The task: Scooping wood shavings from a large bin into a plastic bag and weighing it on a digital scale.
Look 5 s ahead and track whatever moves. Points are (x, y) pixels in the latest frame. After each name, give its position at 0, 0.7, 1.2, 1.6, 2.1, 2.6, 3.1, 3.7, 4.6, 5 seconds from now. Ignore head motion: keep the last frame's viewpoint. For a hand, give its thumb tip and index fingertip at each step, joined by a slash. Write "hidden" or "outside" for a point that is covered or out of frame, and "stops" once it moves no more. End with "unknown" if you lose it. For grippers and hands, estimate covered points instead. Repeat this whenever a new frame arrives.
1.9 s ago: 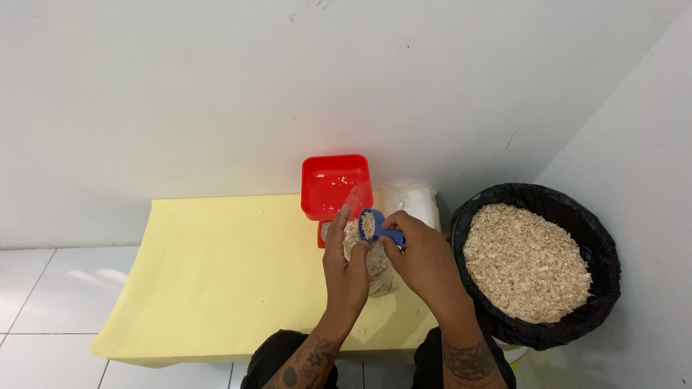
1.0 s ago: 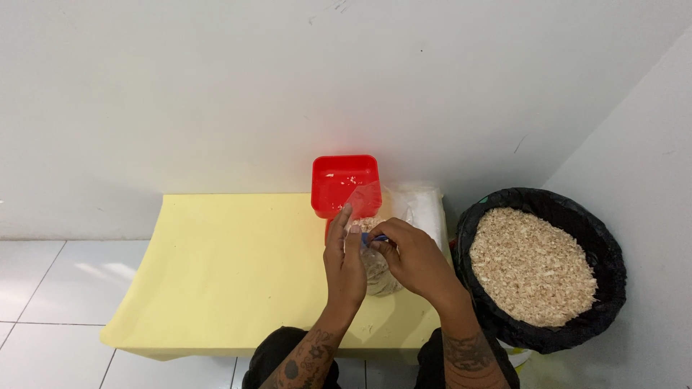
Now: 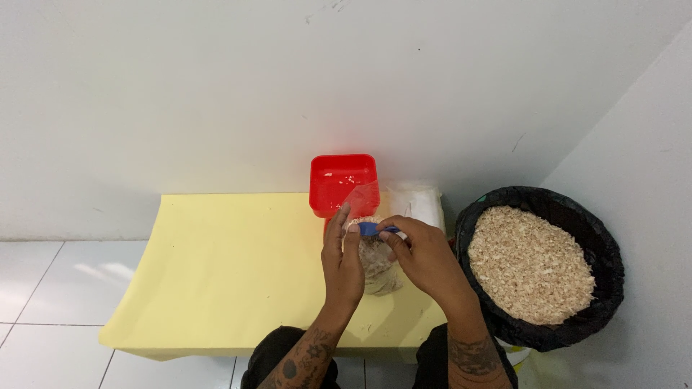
blue plastic scoop: (375, 229) (374, 229) (372, 233) (375, 234) (373, 224) (383, 219) (405, 198) (480, 195) (537, 240) (509, 232)
left hand: (354, 228)/(348, 205) (353, 228)/(346, 204) (352, 228)/(345, 204) (351, 226)/(346, 203) (350, 225)/(345, 203) (353, 227)/(342, 204) (369, 233)/(342, 207) (413, 275)/(389, 254) (464, 268)/(460, 245) (461, 264)/(456, 242)
right hand: (388, 234)/(381, 230) (389, 235)/(378, 229) (380, 237)/(372, 232) (387, 238)/(379, 231) (388, 227)/(380, 220) (400, 215)/(394, 210) (445, 195)/(438, 187) (514, 204)/(506, 199) (559, 240)/(555, 234) (534, 230)/(522, 225)

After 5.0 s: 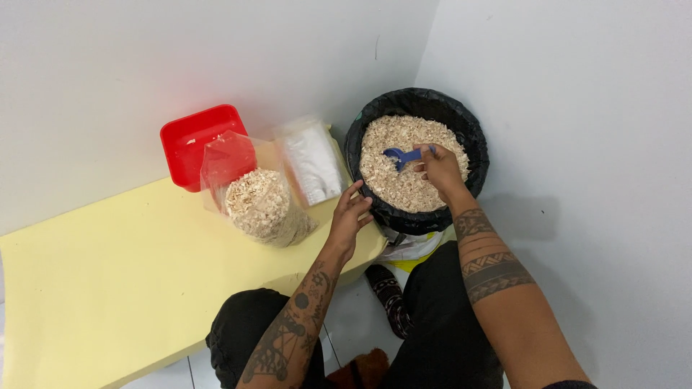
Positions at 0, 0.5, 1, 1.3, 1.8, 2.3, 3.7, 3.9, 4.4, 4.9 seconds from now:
blue plastic scoop: (407, 157) (418, 162) (419, 162) (410, 154) (343, 156) (279, 163) (218, 201) (220, 211) (223, 205) (217, 197)
clear plastic bag of wood shavings: (258, 199) (258, 199) (258, 199) (258, 199) (258, 199) (259, 212) (255, 220) stops
left hand: (369, 201)/(361, 183) (378, 206)/(372, 190) (375, 208)/(369, 195) (369, 209)/(361, 190) (276, 230)/(258, 209) (238, 213)/(224, 187) (252, 229)/(218, 185) stops
right hand: (425, 147)/(415, 147) (452, 154)/(444, 156) (454, 157)/(443, 158) (448, 147)/(436, 149) (382, 141)/(370, 142) (322, 141)/(312, 145) (249, 196)/(246, 202) (252, 202)/(249, 209) (254, 200)/(251, 205) (257, 194)/(248, 198)

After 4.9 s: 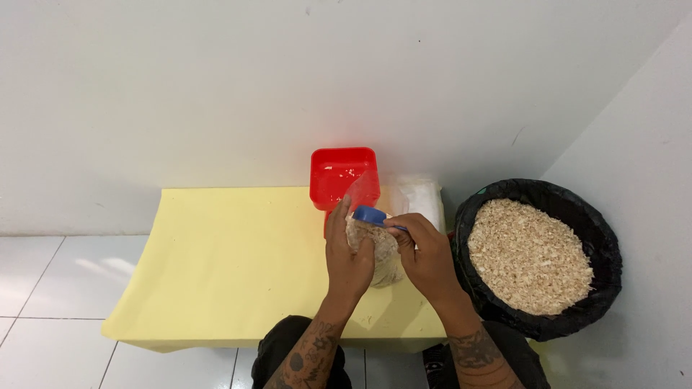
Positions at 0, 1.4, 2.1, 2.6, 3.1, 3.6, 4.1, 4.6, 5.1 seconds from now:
blue plastic scoop: (377, 218) (496, 214) (496, 268) (501, 277) stops
left hand: (365, 245)/(350, 199) (448, 284)/(460, 263) (446, 285)/(456, 266) (405, 280)/(410, 270) (343, 245)/(330, 208) (352, 240)/(348, 214) (365, 233)/(352, 219) (331, 228)/(326, 221) (338, 257)/(329, 199)
right hand: (394, 222)/(384, 222) (533, 215)/(526, 208) (476, 292)/(484, 277) (439, 243)/(443, 230) (405, 227)/(400, 204) (390, 220)/(386, 205) (403, 217)/(400, 199) (415, 213)/(415, 218) (438, 213)/(421, 200)

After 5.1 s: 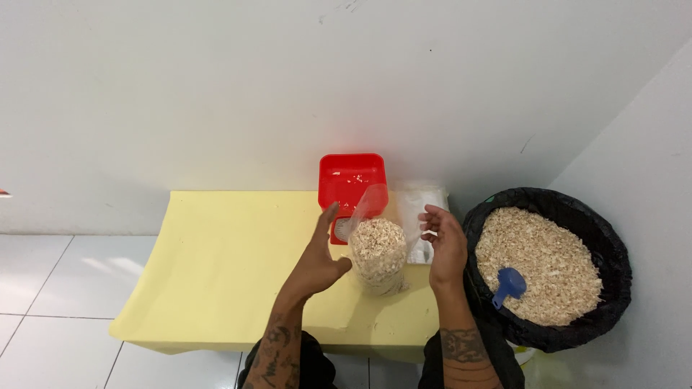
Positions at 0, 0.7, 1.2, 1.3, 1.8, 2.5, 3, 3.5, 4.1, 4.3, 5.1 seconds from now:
left hand: (345, 263)/(336, 203) (355, 243)/(355, 238) (354, 237)/(355, 231) (351, 234)/(356, 228) (332, 242)/(330, 210) (350, 238)/(351, 234) (345, 228)/(352, 225) (352, 246)/(356, 215) (367, 274)/(353, 214) (369, 268)/(368, 229) (354, 234)/(361, 239)
right hand: (446, 219)/(428, 206) (417, 225)/(410, 224) (422, 222)/(413, 217) (423, 223)/(413, 219) (435, 218)/(418, 218) (427, 219)/(413, 216) (434, 217)/(419, 213) (433, 217)/(411, 222) (396, 243)/(406, 214) (398, 235)/(394, 224) (411, 223)/(399, 237)

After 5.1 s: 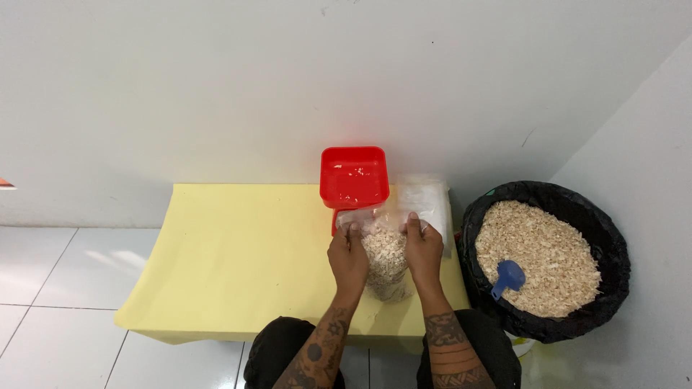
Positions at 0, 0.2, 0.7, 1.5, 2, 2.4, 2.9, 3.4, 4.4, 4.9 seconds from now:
clear plastic bag of wood shavings: (385, 252) (385, 254) (386, 257) (378, 258) (378, 257) (378, 250) (378, 249) (382, 246) (381, 218) (369, 130)
left hand: (355, 227)/(362, 233) (356, 228)/(362, 236) (375, 229)/(365, 239) (349, 228)/(355, 240) (346, 224)/(353, 230) (333, 221)/(350, 222) (335, 217)/(348, 218) (337, 216)/(336, 205) (387, 263)/(351, 228) (360, 168)/(336, 144)
right hand: (412, 217)/(400, 232) (409, 219)/(399, 236) (400, 220)/(395, 236) (387, 224)/(393, 240) (398, 223)/(391, 236) (416, 211)/(402, 215) (429, 211)/(414, 215) (437, 206)/(423, 212) (395, 267)/(410, 217) (370, 180)/(398, 147)

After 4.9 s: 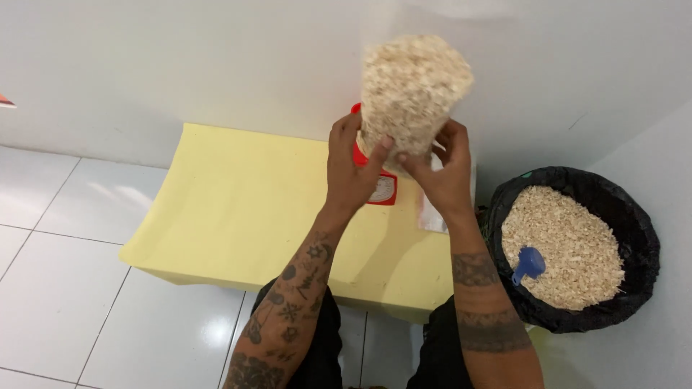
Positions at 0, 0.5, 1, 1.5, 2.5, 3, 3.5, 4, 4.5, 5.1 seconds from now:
clear plastic bag of wood shavings: (410, 97) (396, 101) (388, 110) (388, 112) (388, 112) (388, 112) (388, 112) (388, 112) (388, 112) (394, 111)
left hand: (392, 141)/(367, 110) (392, 136)/(363, 111) (366, 139)/(340, 122) (362, 149)/(339, 135) (364, 149)/(342, 140) (363, 149)/(344, 141) (362, 150)/(344, 141) (364, 151)/(346, 141) (364, 146)/(342, 138) (375, 148)/(356, 138)
right hand: (399, 156)/(436, 123) (385, 151)/(416, 128) (390, 168)/(433, 138) (402, 170)/(439, 144) (408, 168)/(439, 149) (408, 171)/(435, 151) (407, 169)/(434, 152) (407, 171)/(433, 153) (394, 175)/(427, 151) (387, 168)/(403, 141)

